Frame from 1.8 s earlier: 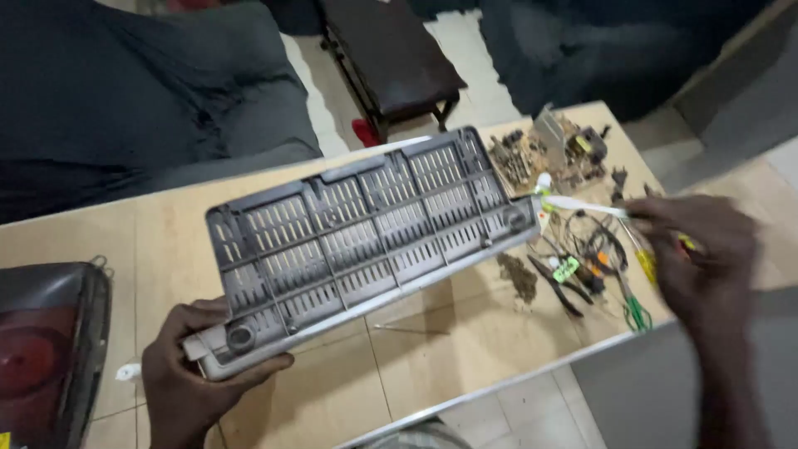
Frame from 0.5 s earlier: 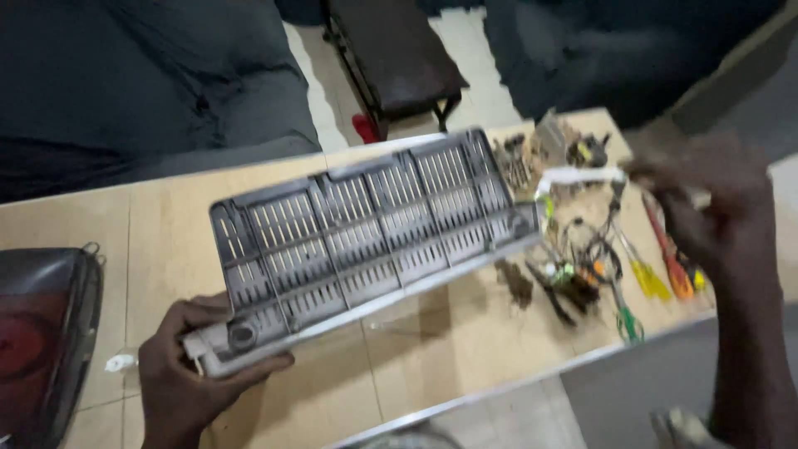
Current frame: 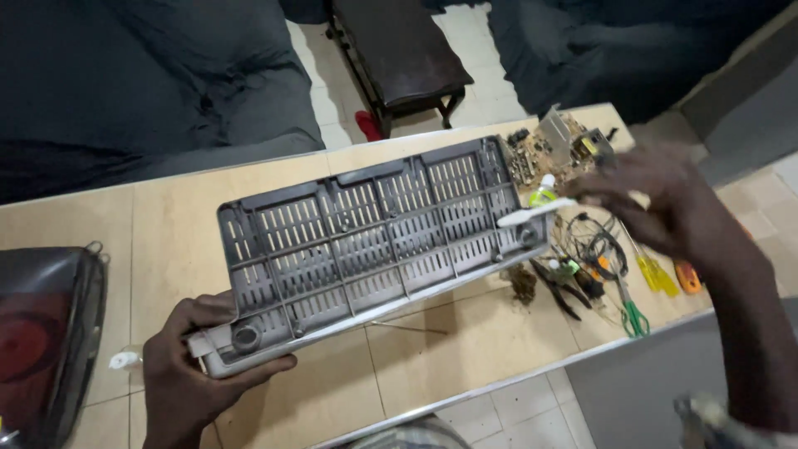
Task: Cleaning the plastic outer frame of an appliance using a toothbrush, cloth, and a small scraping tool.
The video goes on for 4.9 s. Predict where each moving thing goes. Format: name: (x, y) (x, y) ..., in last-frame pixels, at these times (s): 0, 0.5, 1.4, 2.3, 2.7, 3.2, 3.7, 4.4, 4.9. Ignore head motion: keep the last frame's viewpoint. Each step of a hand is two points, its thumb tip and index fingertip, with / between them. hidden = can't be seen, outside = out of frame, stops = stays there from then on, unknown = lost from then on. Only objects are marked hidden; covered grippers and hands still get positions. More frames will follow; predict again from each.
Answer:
gray plastic TV frame: (377, 258) (371, 254) (382, 255) (365, 226) (372, 230) (356, 240) (345, 251) (328, 215) (332, 218)
white and green toothbrush: (564, 203) (564, 183) (597, 186) (511, 155) (561, 99) (496, 140) (454, 142) (445, 110) (439, 143)
left hand: (285, 366)/(229, 320) (280, 361)/(225, 314) (295, 361)/(244, 311) (287, 330)/(232, 281) (291, 335)/(233, 286) (254, 346)/(197, 296) (347, 163)/(321, 124) (385, 80)/(356, 136) (392, 84)/(360, 130)
right hand: (587, 202)/(563, 189) (581, 179)/(571, 171) (611, 191)/(594, 167) (519, 173)/(530, 146) (568, 133)/(580, 105) (494, 174)/(499, 183) (461, 180)/(478, 210) (463, 148)/(443, 122) (460, 183)/(440, 165)

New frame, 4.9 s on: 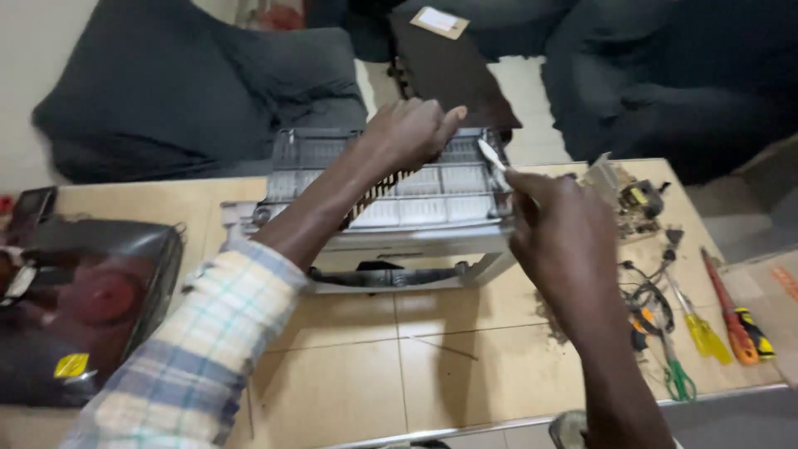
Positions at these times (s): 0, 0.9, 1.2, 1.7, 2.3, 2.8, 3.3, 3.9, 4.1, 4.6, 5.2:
white and green toothbrush: (504, 171) (507, 153) (493, 157) (493, 187) (469, 194) (477, 194) (463, 204) (516, 203) (491, 207) (558, 209) (453, 201)
left hand: (466, 117)/(429, 153) (467, 110)/(442, 133) (465, 107)/(442, 135) (457, 103)/(433, 130) (437, 165)/(403, 108) (407, 153)/(397, 105) stops
right hand: (519, 207)/(501, 191) (514, 175)/(507, 146) (510, 188)/(500, 160) (523, 218)/(505, 190) (486, 218)/(478, 195) (499, 229)/(485, 194) (494, 244)/(471, 205) (532, 230)/(520, 218) (508, 244)/(514, 221) (566, 241)/(570, 211) (481, 234)/(466, 205)

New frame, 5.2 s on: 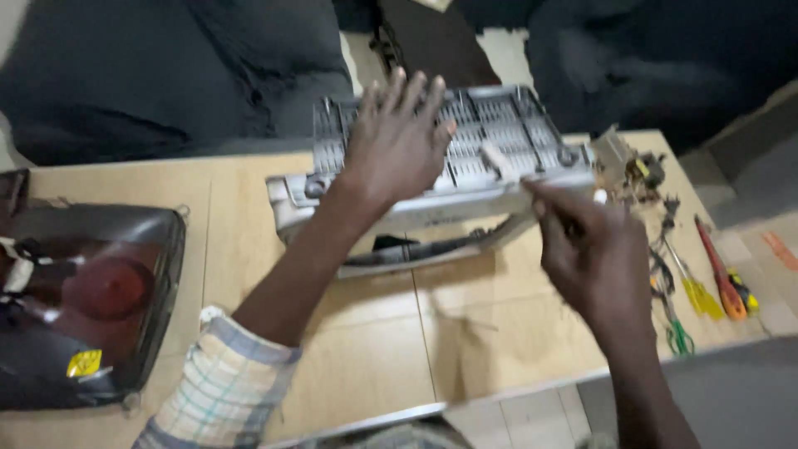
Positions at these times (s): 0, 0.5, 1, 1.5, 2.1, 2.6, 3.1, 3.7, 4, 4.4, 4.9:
white and green toothbrush: (515, 176) (518, 172) (514, 197) (573, 126) (523, 129) (546, 116) (548, 120) (580, 136) (591, 157) (627, 188) (619, 191)
left hand: (454, 124)/(439, 77) (450, 122)/(434, 75) (453, 119)/(439, 74) (454, 124)/(442, 78) (453, 124)/(441, 80) (454, 124)/(442, 78) (455, 126)/(442, 80) (454, 123)/(440, 79) (460, 126)/(450, 81) (531, 127)/(510, 80) (535, 133)/(519, 81)
right hand: (546, 210)/(527, 180) (543, 214)/(533, 171) (551, 228)/(534, 199) (588, 157)/(580, 121) (547, 158)/(531, 138) (564, 154)/(543, 122) (559, 155)/(546, 121) (597, 159)/(584, 133) (615, 197)/(597, 166) (658, 225)/(637, 193) (632, 237)/(615, 197)

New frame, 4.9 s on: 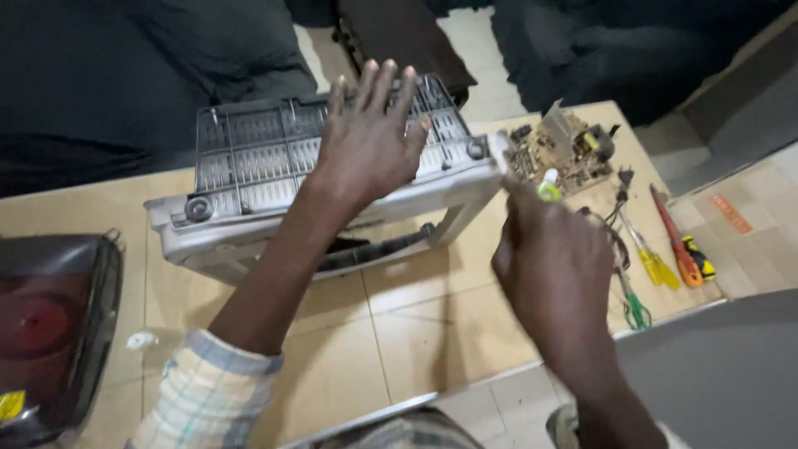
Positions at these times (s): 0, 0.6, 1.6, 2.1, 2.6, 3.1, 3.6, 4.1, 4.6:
gray plastic TV frame: (330, 200) (330, 203) (332, 197) (335, 192) (332, 196) (343, 188) (349, 185) (354, 181) (359, 189)
white and green toothbrush: (506, 172) (414, 239) (505, 141) (530, 180) (578, 155) (518, 212) (533, 181) (544, 186) (529, 176)
left hand: (428, 120)/(410, 67) (430, 121)/(409, 70) (426, 121)/(412, 70) (426, 116)/(413, 65) (420, 119)/(413, 71) (428, 123)/(421, 74) (428, 113)/(416, 67) (435, 121)/(431, 69) (439, 130)/(436, 81)
right hand: (522, 218)/(505, 178) (449, 297)/(411, 254) (534, 139)/(527, 127) (551, 204)/(553, 216) (581, 179)/(572, 208) (529, 218)/(524, 212) (543, 182)/(539, 173) (559, 186)/(542, 190) (543, 178)/(533, 175)

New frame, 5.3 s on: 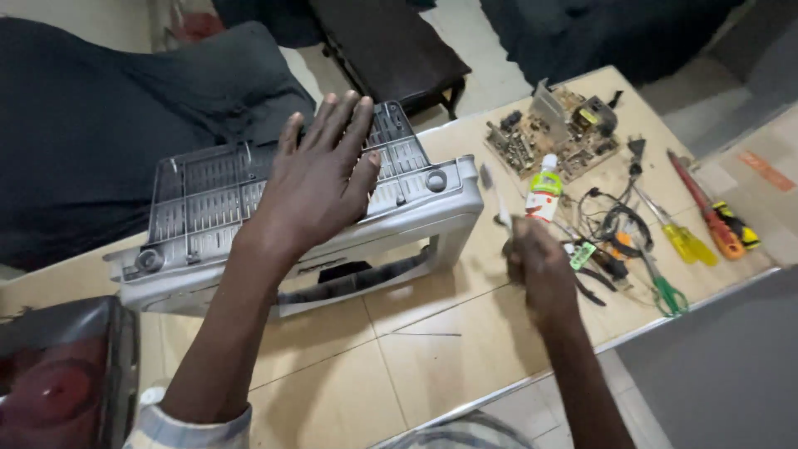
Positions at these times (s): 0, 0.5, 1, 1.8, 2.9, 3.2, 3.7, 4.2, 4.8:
gray plastic TV frame: (299, 231) (309, 233) (297, 236) (293, 227) (299, 227) (298, 226) (315, 228) (292, 250) (277, 265)
white and green toothbrush: (505, 215) (482, 265) (464, 276) (467, 224) (399, 279) (408, 259) (428, 216) (457, 152) (468, 142)
left hand: (376, 156)/(369, 101) (378, 158)/(370, 102) (370, 153)/(361, 101) (372, 151)/(366, 100) (371, 149)/(362, 96) (369, 149)/(356, 97) (371, 153)/(357, 99) (83, 203)/(80, 175) (116, 309)/(177, 338)
right hand: (520, 223)/(506, 236) (490, 268)/(481, 258) (474, 293)/(465, 279) (473, 235)/(459, 236) (399, 270)/(385, 267) (369, 284)/(360, 279) (457, 263)/(460, 274) (437, 177)/(440, 172) (482, 170)/(465, 167)

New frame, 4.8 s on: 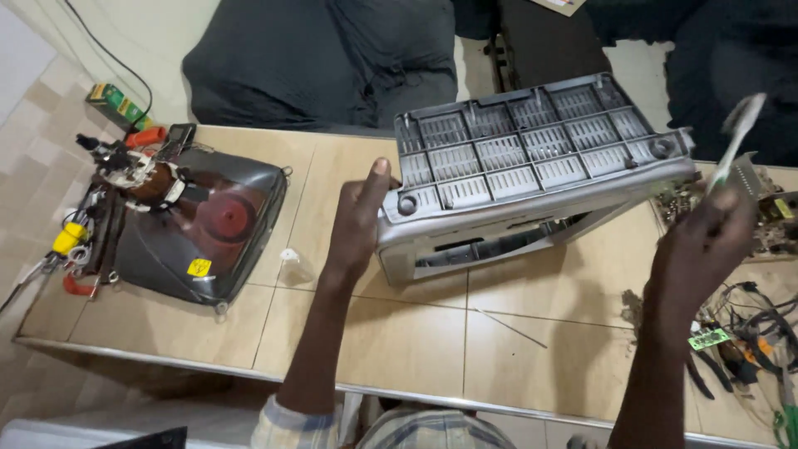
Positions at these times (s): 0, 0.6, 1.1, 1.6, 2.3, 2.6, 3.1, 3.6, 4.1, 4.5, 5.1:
gray plastic TV frame: (517, 187) (527, 180) (500, 171) (501, 160) (509, 172) (504, 169) (508, 168) (506, 160) (508, 174) (526, 168) (564, 220)
white and green toothbrush: (727, 165) (603, 217) (537, 247) (463, 281) (543, 210) (569, 208) (607, 194) (582, 229) (681, 164) (757, 209) hidden
left hand: (386, 161)/(401, 206) (402, 210)/(424, 249) (396, 198)/(385, 243) (374, 194)/(437, 235) (382, 208)/(435, 244) (422, 209)/(403, 252) (421, 212)/(397, 254) (421, 210)/(397, 253) (426, 221)/(404, 265) (432, 226)/(417, 272) (439, 364)/(433, 327)
right hand: (733, 195)/(698, 189) (612, 232)/(586, 243) (517, 281)/(505, 288) (495, 282)/(482, 299) (569, 256)/(555, 206) (590, 257)/(581, 206) (626, 259)/(608, 209) (604, 267)/(583, 224) (701, 226)/(675, 200) (772, 249)/(764, 220) outside/(736, 190)

